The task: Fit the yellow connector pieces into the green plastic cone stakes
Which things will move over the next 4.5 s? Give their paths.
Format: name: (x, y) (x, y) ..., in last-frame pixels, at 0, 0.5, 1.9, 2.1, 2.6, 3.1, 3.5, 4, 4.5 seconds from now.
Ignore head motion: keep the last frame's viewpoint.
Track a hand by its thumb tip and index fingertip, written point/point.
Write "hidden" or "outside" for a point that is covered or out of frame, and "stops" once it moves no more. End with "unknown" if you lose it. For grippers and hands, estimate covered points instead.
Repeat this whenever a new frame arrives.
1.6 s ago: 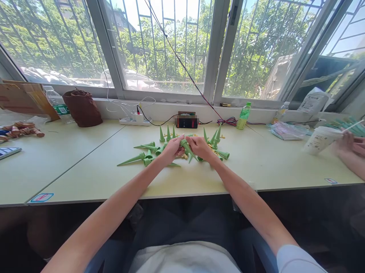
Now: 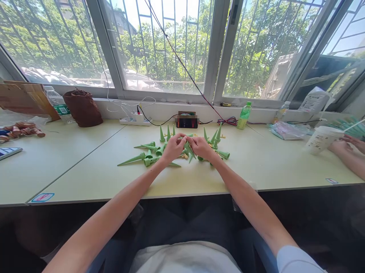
green plastic cone stake: (188, 146) (187, 145) (184, 138) (186, 136) (188, 134) (190, 135) (189, 139) stops
left hand: (187, 138)/(187, 141) (187, 139)/(188, 139) (191, 138)/(188, 136) (194, 142)/(189, 135) (194, 141)/(192, 139) (194, 142)/(193, 139) (189, 135)/(188, 142) (190, 138)/(189, 141) (193, 143)/(190, 135)
right hand: (187, 137)/(192, 147) (187, 137)/(196, 146) (189, 134)/(194, 145) stops

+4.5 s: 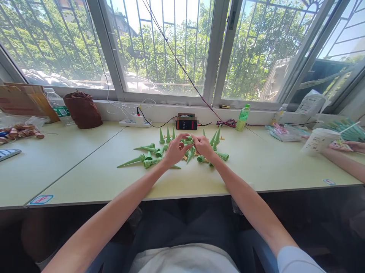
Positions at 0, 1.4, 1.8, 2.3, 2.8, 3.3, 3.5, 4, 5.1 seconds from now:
left hand: (193, 145)/(190, 137) (194, 147)/(192, 143) (194, 148)/(192, 146) (194, 147)/(191, 149) (195, 147)/(187, 150) (193, 145)/(190, 149) (193, 143)/(191, 146) (191, 142)/(187, 149) (191, 142)/(188, 148)
right hand: (190, 134)/(197, 147) (191, 133)/(198, 145) (191, 134)/(198, 147) (188, 136)/(197, 148) (189, 136)/(198, 147) (188, 136)/(197, 146) (187, 138)/(195, 147) (183, 145)/(194, 150) (180, 146)/(195, 152)

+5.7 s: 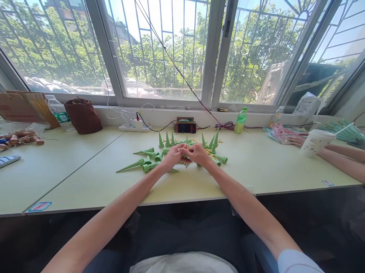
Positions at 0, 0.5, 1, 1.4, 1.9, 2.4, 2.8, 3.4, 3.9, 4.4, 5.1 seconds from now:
green plastic cone stake: (187, 144) (186, 143) (184, 144) (182, 143) (179, 143) (178, 145) (176, 146) (174, 144) (175, 146) (181, 147) (182, 147)
small yellow connector: hidden hidden hidden hidden hidden hidden hidden hidden (190, 152) (187, 146) (185, 146)
left hand: (191, 149)/(186, 152) (189, 145)/(187, 150) (187, 145)/(185, 150) (185, 145)/(182, 146) (184, 146)/(179, 148) (182, 148)/(179, 150) (180, 151)/(178, 152) (181, 141)/(179, 142) (182, 141)/(181, 145) (186, 148)/(187, 148) (186, 150)/(188, 148)

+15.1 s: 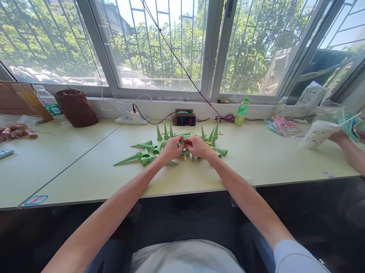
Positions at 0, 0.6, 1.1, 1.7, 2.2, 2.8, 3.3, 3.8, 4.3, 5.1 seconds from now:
green plastic cone stake: (181, 141) (181, 141) (181, 141) (181, 141) (181, 140) (178, 136) (175, 135) stops
left hand: (183, 144)/(182, 146) (183, 144)/(182, 146) (183, 145)/(182, 146) (184, 144)/(182, 147) (184, 142)/(184, 144) (183, 137)/(179, 141) (182, 134)/(178, 140) (180, 132)/(176, 139) (181, 133)/(178, 139) (181, 132)/(179, 136)
right hand: (188, 145)/(189, 149) (188, 145)/(188, 150) (188, 145)/(188, 150) (188, 146)/(188, 151) (187, 144)/(186, 147) (187, 141)/(183, 143) (189, 139)/(185, 142) (190, 135)/(186, 138) (187, 137)/(185, 140) (183, 139)/(185, 142)

